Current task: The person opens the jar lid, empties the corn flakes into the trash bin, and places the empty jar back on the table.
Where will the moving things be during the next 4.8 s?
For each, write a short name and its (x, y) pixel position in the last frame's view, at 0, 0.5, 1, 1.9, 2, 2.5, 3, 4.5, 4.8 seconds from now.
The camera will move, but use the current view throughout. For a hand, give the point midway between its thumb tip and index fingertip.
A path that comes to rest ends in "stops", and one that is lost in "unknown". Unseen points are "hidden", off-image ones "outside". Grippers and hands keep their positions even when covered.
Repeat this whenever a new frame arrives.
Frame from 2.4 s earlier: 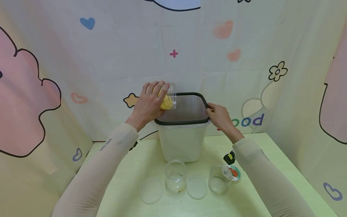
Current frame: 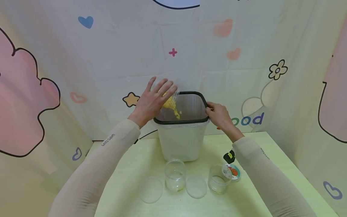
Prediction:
yellow corn flakes: (170, 104) (170, 106) (171, 107) (167, 107) (167, 107) (172, 112) hidden hidden hidden
left hand: (170, 96) (169, 98) (169, 98) (170, 101) (170, 101) (170, 101) (170, 103) stops

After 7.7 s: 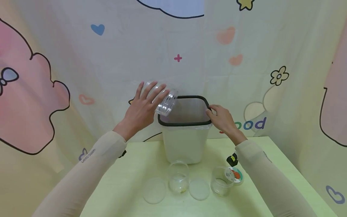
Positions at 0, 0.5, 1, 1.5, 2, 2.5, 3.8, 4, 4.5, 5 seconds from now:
clear plastic jar: (162, 99) (159, 105) (160, 109) (158, 116) (157, 123) (154, 131) (144, 148) (143, 151) (146, 158) (147, 162)
left hand: (162, 99) (159, 103) (158, 109) (155, 117) (154, 124) (152, 131) (146, 147) (145, 149) (147, 157) (148, 159)
right hand: (206, 108) (205, 107) (201, 110) (199, 118) (197, 129) (195, 139) (191, 164) (191, 168) (191, 172) (191, 173)

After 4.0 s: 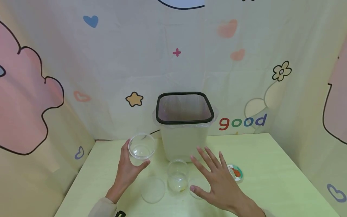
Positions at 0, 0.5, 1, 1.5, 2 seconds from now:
clear plastic jar: (141, 149) (144, 157) (145, 160) (144, 163) (145, 165)
left hand: (143, 148) (146, 155) (146, 158) (145, 160) (145, 163)

